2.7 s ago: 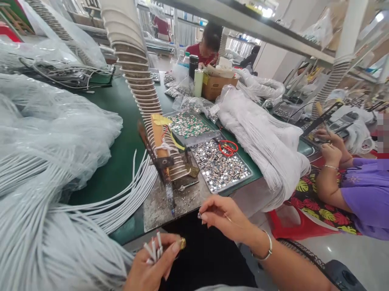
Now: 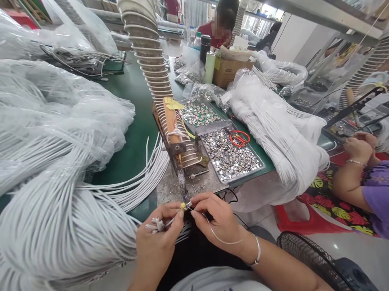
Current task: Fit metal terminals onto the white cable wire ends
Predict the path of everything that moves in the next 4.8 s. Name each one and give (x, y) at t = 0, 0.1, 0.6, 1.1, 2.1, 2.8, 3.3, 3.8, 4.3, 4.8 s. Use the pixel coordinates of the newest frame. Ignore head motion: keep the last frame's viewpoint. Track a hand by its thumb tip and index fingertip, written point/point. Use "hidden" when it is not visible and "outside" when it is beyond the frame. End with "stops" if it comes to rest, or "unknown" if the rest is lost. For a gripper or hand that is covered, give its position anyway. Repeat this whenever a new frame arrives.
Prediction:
bunch of white cable ends: (158, 226) (157, 225) (156, 223) (155, 226) (158, 230) (155, 215) (153, 216) (160, 222) (189, 249) (145, 246)
thin solder wire: (218, 238) (218, 238) (217, 234) (216, 235) (227, 247) (216, 231) (214, 231) (218, 233) (217, 220) (216, 211)
small metal terminal: (189, 205) (188, 205) (188, 202) (188, 204) (190, 221) (188, 201) (188, 201) (191, 209) (202, 226) (214, 243)
left hand: (182, 211)/(184, 219) (181, 211)/(185, 219) (180, 209)/(181, 217) (181, 211)/(183, 217) (183, 223)/(178, 233) (181, 205)/(179, 215) (179, 206)/(176, 214) (184, 213)/(182, 221) (198, 245)/(198, 253) (159, 244)/(163, 261)
right hand: (195, 213)/(195, 220) (195, 214)/(194, 220) (193, 209)/(192, 215) (193, 210)/(192, 216) (194, 227)/(191, 229) (192, 208)/(191, 214) (191, 209)/(189, 213) (193, 213)/(193, 218) (207, 243)/(208, 244) (230, 214)/(227, 222)

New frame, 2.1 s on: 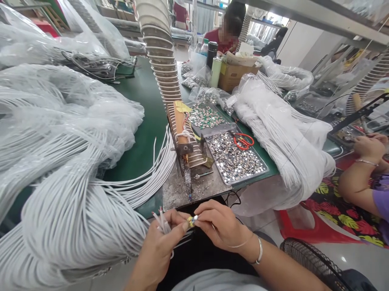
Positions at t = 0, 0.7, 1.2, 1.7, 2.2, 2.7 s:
bunch of white cable ends: (164, 226) (162, 211) (160, 212) (166, 219) (193, 247) (151, 240)
thin solder wire: (231, 246) (220, 229) (219, 229) (222, 232) (221, 219) (220, 210)
small metal terminal: (195, 218) (194, 199) (194, 199) (196, 207) (207, 224) (217, 241)
left hand: (188, 220)/(183, 230) (187, 203)/(184, 212) (185, 204)/(181, 212) (189, 211)/(186, 219) (201, 244)/(201, 251) (165, 240)/(167, 257)
right hand: (199, 225)/(196, 226) (198, 206)/(197, 211) (196, 206)/(195, 211) (198, 211)/(198, 216) (209, 243)/(211, 244) (233, 214)/(230, 222)

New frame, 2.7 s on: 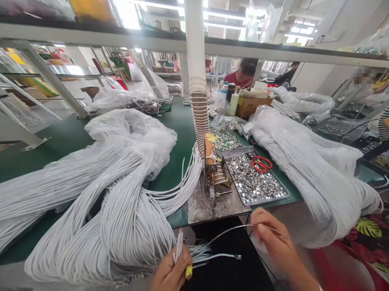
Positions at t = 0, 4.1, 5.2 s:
bunch of white cable ends: (179, 247) (198, 241) (190, 241)
thin solder wire: (240, 226) (271, 229) (256, 270)
small metal terminal: hidden (240, 221) (217, 233)
left hand: (191, 248)/(191, 267) (218, 239)/(213, 246) (211, 234)/(207, 244)
right hand: (253, 232)/(251, 240) (241, 219)/(239, 220) (229, 246)/(219, 233)

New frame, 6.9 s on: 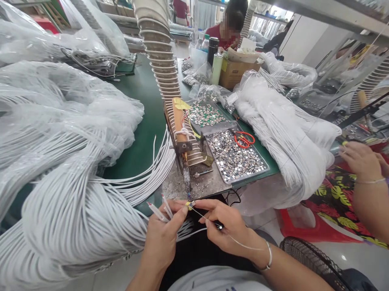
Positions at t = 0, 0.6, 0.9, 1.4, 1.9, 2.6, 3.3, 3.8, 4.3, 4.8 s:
bunch of white cable ends: (163, 213) (162, 207) (159, 208) (162, 214) (157, 237) (173, 241) (170, 245) (170, 242) (170, 239) (169, 236)
thin solder wire: (235, 240) (232, 232) (230, 231) (231, 234) (239, 236) (230, 239) (230, 243) (246, 199) (256, 172) (234, 236)
small metal terminal: (192, 204) (191, 197) (190, 197) (191, 204) (215, 222) hidden hidden (219, 226) (219, 226) hidden
left hand: (185, 206)/(182, 215) (185, 201)/(179, 206) (187, 202)/(181, 210) (186, 207)/(182, 214) (164, 225)/(176, 223) (192, 233)/(191, 251) (197, 234)/(195, 242) unknown
right hand: (207, 225)/(209, 231) (207, 215)/(205, 222) (205, 216)/(207, 225) (206, 220)/(206, 226) (216, 219)/(219, 228) (194, 236)/(197, 239) (199, 237)/(201, 243) (221, 199)/(219, 202) (241, 159)/(240, 163) (207, 221)/(200, 225)

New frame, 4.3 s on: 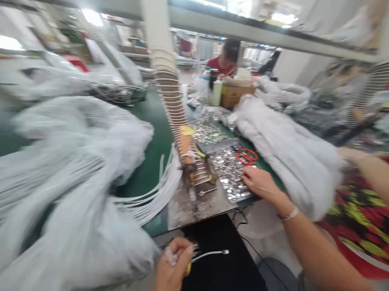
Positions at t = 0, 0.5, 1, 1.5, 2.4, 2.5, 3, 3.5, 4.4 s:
bunch of white cable ends: (177, 261) (177, 257) (174, 265) (166, 251) (165, 238) (166, 237) (168, 239) (167, 232) (167, 237)
thin solder wire: (261, 188) (242, 259) (239, 267) (238, 266) (233, 260) (234, 260) (233, 265) (231, 255) (230, 255)
small metal terminal: hidden (207, 241) (206, 255) (200, 232) (199, 219) (199, 218) (198, 225) (199, 217) (198, 221)
right hand: (245, 176)/(245, 179) (214, 242)/(207, 245) (210, 255)/(205, 258) (215, 247)/(210, 248) (213, 234)/(210, 243) (212, 235)/(210, 243) (211, 241)/(209, 249) (210, 231)/(207, 238) (210, 234)/(209, 241)

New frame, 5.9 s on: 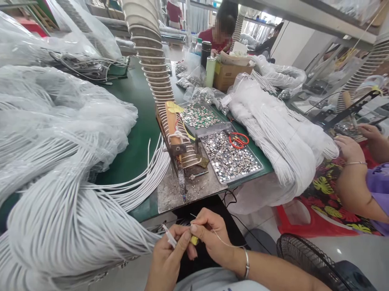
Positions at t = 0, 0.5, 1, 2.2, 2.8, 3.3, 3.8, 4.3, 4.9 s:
bunch of white cable ends: (171, 238) (165, 234) (159, 231) (156, 243) (150, 223) (151, 222) (153, 224) (159, 226) (154, 223)
thin solder wire: (220, 238) (251, 175) (251, 168) (221, 243) (216, 238) (215, 236) (216, 237) (228, 246) (218, 246)
small metal terminal: hidden hidden hidden (190, 231) (187, 205) (187, 202) (188, 207) (192, 221) (189, 211)
right hand: (193, 229)/(195, 233) (236, 164)/(233, 166) (236, 154)/(234, 157) (195, 228)/(189, 229) (197, 216)/(195, 223) (197, 213)/(195, 219) (197, 215)/(195, 220) (196, 225)/(193, 230) (198, 223)/(196, 229)

